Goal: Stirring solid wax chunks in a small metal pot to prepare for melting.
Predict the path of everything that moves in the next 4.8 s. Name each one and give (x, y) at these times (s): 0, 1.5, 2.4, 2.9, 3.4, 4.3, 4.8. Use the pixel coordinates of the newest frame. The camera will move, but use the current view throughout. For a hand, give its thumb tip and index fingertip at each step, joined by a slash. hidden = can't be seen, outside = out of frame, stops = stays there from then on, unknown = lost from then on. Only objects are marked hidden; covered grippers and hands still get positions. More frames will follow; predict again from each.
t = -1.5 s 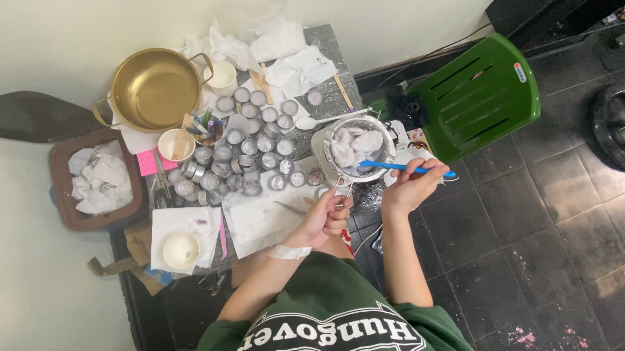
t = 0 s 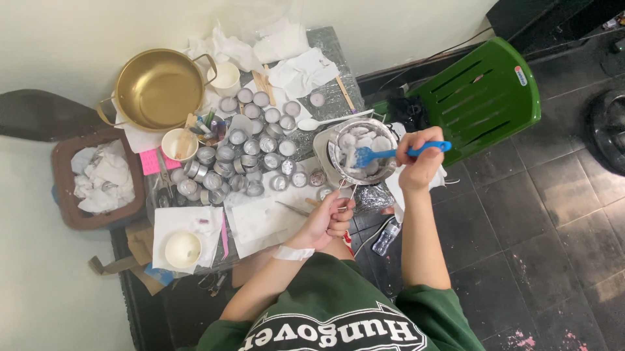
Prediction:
blue plastic spatula: (398, 152) (416, 154) (408, 161) (411, 167) (416, 165) (415, 154) (374, 155)
right hand: (433, 153)/(414, 145) (449, 163)/(424, 156) (459, 153)/(430, 154) (470, 170)/(442, 166) (481, 176)/(451, 167) (458, 154)/(434, 149) (401, 151)/(387, 151)

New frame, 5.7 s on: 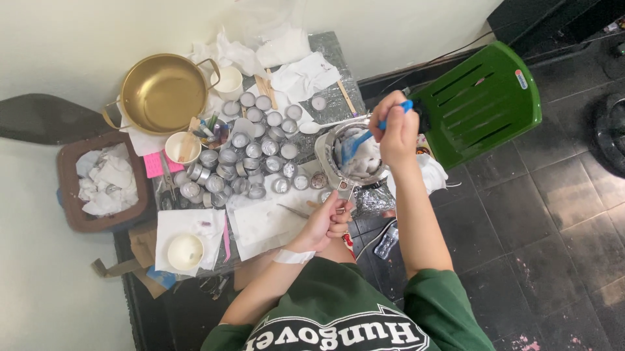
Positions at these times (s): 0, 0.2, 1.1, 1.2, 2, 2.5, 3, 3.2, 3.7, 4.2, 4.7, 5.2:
blue plastic spatula: (371, 134) (398, 123) (382, 136) (377, 136) (400, 149) (374, 149) (380, 142) (405, 139) (374, 148) (367, 149) (383, 140) (403, 143)
right hand: (391, 105)/(379, 121) (430, 95)/(418, 108) (403, 111)/(396, 124) (390, 114)/(385, 126) (424, 145)/(416, 150) (385, 138)/(386, 156) (403, 121)/(394, 143) (438, 113)/(425, 137) (381, 119)/(378, 143) (381, 116)/(378, 139) (404, 106)/(395, 125) (425, 113)/(414, 135)

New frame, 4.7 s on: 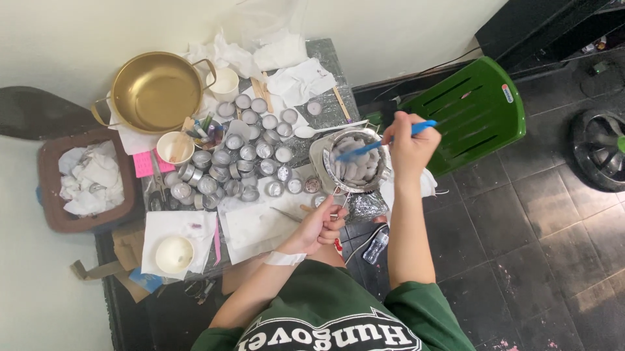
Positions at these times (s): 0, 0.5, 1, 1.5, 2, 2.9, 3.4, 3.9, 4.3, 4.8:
blue plastic spatula: (379, 143) (398, 147) (374, 147) (375, 156) (377, 154) (389, 156) (392, 153) (377, 155) (409, 154) (366, 144)
right hand: (399, 111)/(390, 129) (420, 119)/(409, 139) (371, 122)/(372, 140) (385, 131)/(383, 154) (385, 129)/(384, 151) (415, 134)/(404, 157) (420, 128)/(409, 151) (395, 129)/(389, 154) (444, 133)/(428, 156) (372, 125)/(376, 129)

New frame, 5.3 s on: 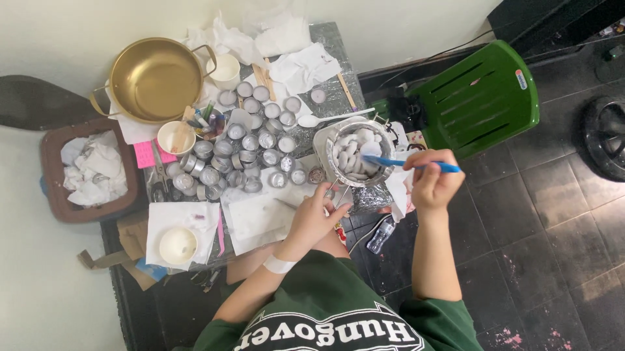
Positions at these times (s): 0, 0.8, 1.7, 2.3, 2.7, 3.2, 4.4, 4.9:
blue plastic spatula: (406, 164) (415, 135) (407, 135) (389, 140) (392, 135) (409, 156) (402, 147) (421, 158)
left hand: (348, 207)/(336, 190) (346, 203)/(334, 202) stops
right hand: (434, 161)/(422, 160) (449, 131)/(432, 129) (426, 108)/(412, 127) (392, 122)/(391, 131) (395, 107)/(393, 122) (427, 139)/(426, 141) (429, 129)/(431, 133) (448, 148)/(441, 146)

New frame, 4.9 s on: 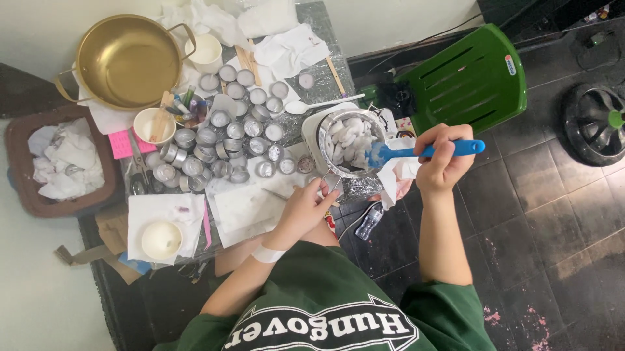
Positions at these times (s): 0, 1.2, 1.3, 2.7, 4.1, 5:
blue plastic spatula: (420, 151) (389, 137) (388, 139) (357, 146) (383, 119) (369, 121)
left hand: (338, 193)/(323, 196) (331, 183)/(312, 188) (333, 183)/(314, 188) (333, 179)/(315, 183) (354, 189)/(355, 190) (345, 186)/(344, 185)
right hand: (449, 141)/(441, 139) (391, 128)/(388, 133) (391, 124)/(388, 131) (347, 149)/(353, 136) (394, 91)/(389, 99) (370, 114)/(371, 113)

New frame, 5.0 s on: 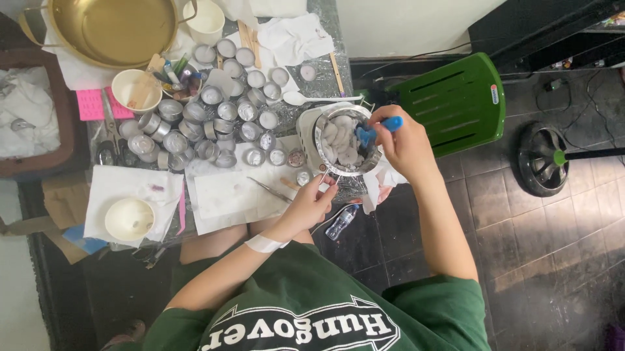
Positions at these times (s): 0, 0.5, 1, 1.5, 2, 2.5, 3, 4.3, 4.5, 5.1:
blue plastic spatula: (377, 129) (381, 140) (393, 139) (389, 147) (399, 148) (411, 146) (373, 141) (406, 141) (399, 135) (360, 139)
right hand: (379, 122)/(380, 121) (384, 160)/(381, 145) (404, 135)/(403, 137) (399, 127)/(395, 141) (437, 129)/(414, 141) (461, 139)/(433, 143) (384, 120)/(375, 133) (449, 133)/(428, 135) (443, 129)/(422, 132) (380, 133)/(371, 140)

